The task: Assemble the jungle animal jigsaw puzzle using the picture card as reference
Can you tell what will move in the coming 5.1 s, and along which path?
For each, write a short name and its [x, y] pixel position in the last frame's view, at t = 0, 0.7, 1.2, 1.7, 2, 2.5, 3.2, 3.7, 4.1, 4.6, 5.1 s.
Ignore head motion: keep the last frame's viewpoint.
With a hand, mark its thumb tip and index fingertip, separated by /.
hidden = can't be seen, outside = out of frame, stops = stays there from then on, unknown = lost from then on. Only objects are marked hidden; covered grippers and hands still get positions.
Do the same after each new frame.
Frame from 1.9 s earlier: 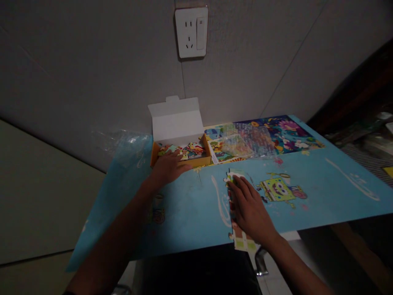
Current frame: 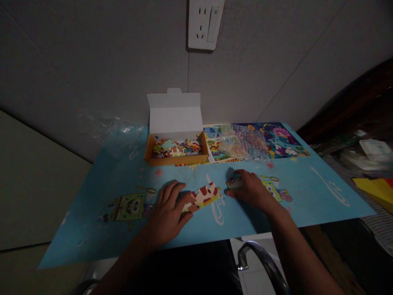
brown-spotted puzzle pieces: [201, 197] [195, 196] [197, 200] [187, 190] [183, 192] [189, 192] [178, 194] [183, 188] [198, 134] [191, 147] [188, 149]
left hand: [189, 211]/[192, 195] [181, 203]/[187, 189] [187, 205]/[188, 197] [172, 193]/[178, 188] [173, 194]/[177, 188] [175, 194]/[178, 194] [167, 194]/[176, 188] [163, 195]/[171, 185] [162, 194]/[171, 185] stops
right hand: [229, 191]/[233, 175] [211, 205]/[210, 189] [199, 209]/[196, 204] [186, 197]/[188, 188] [184, 200]/[183, 192] [191, 192]/[190, 192] [181, 202]/[183, 185] [182, 193]/[180, 186] [196, 128]/[195, 129] [189, 150]/[188, 150] [198, 129]/[200, 124]

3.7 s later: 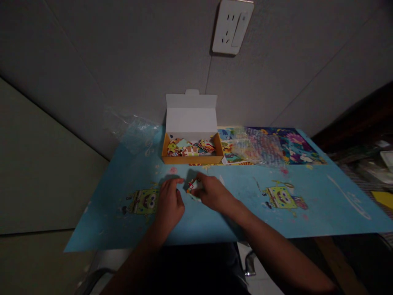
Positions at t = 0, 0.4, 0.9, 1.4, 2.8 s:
orange puzzle box: [192, 140] [192, 140] [192, 140] [192, 141] [188, 175]
brown-spotted puzzle pieces: [193, 188] [211, 136] [202, 148] [199, 149] hidden
right hand: [194, 192]/[192, 186] [212, 129]/[210, 130] [202, 151]/[200, 151] [210, 131]/[212, 126] [211, 200]/[208, 172]

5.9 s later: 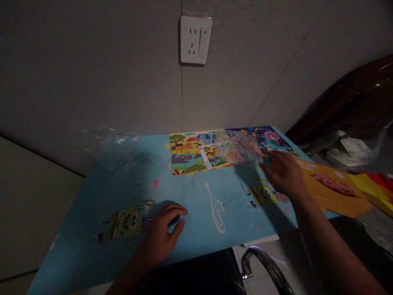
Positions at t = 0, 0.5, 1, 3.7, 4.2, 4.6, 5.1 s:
clear plastic bag with printed text: [238, 147] [242, 147] [257, 147] hidden hidden [164, 138] [159, 143]
jungle picture card: [220, 155] [227, 152] [249, 146] stops
jungle animal jigsaw puzzle: [196, 152] [196, 152] [196, 152] [202, 154] [200, 175] [201, 193] [196, 200]
crocodile and red plant puzzle pieces: hidden hidden hidden hidden hidden [165, 224] [164, 232]
left hand: [183, 218]/[188, 216] [183, 184]/[185, 169] [181, 184]/[183, 171] unknown
right hand: [264, 163]/[264, 154] [207, 156]/[211, 144] [234, 149]/[235, 140] [192, 135]/[200, 131] [187, 153]/[197, 148] [182, 166]/[186, 160] [168, 170]/[170, 160]

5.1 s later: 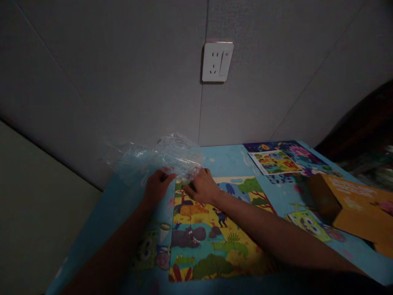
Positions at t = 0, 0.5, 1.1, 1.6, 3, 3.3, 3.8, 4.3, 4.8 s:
jungle animal jigsaw puzzle: [220, 225] [217, 234] [217, 234] [217, 234] [217, 234] [216, 235] [218, 228] stops
leopard and hippo puzzle pieces: [187, 201] [184, 206] [183, 198] [181, 195] [182, 212] [183, 210] [184, 199] [186, 198] [185, 193]
crocodile and red plant puzzle pieces: [183, 267] [181, 254] stops
left hand: [174, 174]/[172, 175] [174, 178]/[170, 190] [179, 193]/[177, 186] [180, 191]/[176, 184] [181, 203]/[182, 202] [179, 200]/[185, 200] [179, 190]/[178, 192] [185, 189]/[182, 189] [189, 197]/[186, 187]
right hand: [185, 187]/[187, 175] [185, 190]/[189, 193] [193, 192]/[190, 184] [184, 204]/[185, 199] [184, 229]/[198, 223] [185, 224]/[199, 216] [188, 210]/[195, 211] [188, 211]/[197, 213] [191, 196]/[193, 197]

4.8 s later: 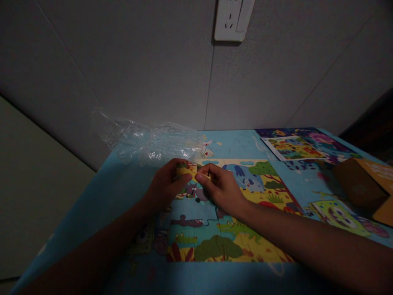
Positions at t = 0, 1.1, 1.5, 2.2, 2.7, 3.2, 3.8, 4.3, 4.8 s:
leopard and hippo puzzle pieces: [189, 174] [191, 184] [192, 181] [191, 180] [183, 171] [193, 175] [184, 171] [183, 171] [184, 180]
crocodile and red plant puzzle pieces: [183, 242] [183, 242] [183, 242] [183, 242] [183, 242] [183, 242] [181, 243] [184, 197] [186, 189]
left hand: [194, 176]/[190, 167] [191, 182]/[189, 178] [191, 177]/[189, 174] [193, 182]/[193, 172] [188, 172]/[184, 159] [194, 184]/[195, 164] [183, 174]/[188, 162] [182, 173]/[185, 163] [172, 163]/[177, 158]
right hand: [196, 177]/[198, 179] [205, 182]/[204, 181] [204, 176]/[208, 179] [204, 173]/[206, 172] [208, 168]/[209, 169] [194, 185]/[196, 175] [179, 266]/[182, 224] [189, 196]/[191, 190] [191, 187]/[192, 182]

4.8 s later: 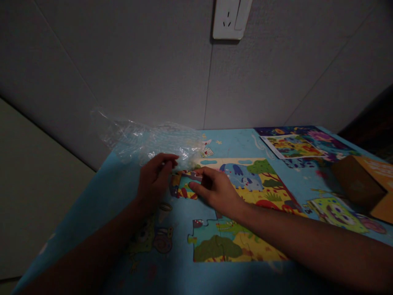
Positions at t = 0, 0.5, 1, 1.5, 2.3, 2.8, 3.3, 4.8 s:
clear plastic bag with printed text: [174, 143] [172, 145] [185, 184] [201, 194] [202, 172] [215, 175] [210, 185] [233, 141]
leopard and hippo puzzle pieces: [184, 179] [203, 162] [218, 145] [205, 165] [211, 176] [200, 167] [189, 167] [214, 140]
left hand: [171, 163]/[176, 157] [153, 163]/[151, 147] [154, 164]/[161, 156] [165, 169]/[171, 152] [176, 155]/[172, 157] [194, 192]/[196, 169] [196, 180]/[198, 180] [194, 191]/[196, 181]
right hand: [190, 186]/[191, 181] [207, 160]/[206, 158] [220, 141]/[222, 145] [204, 167]/[212, 168] [213, 173]/[196, 156] [204, 163]/[203, 162] unknown

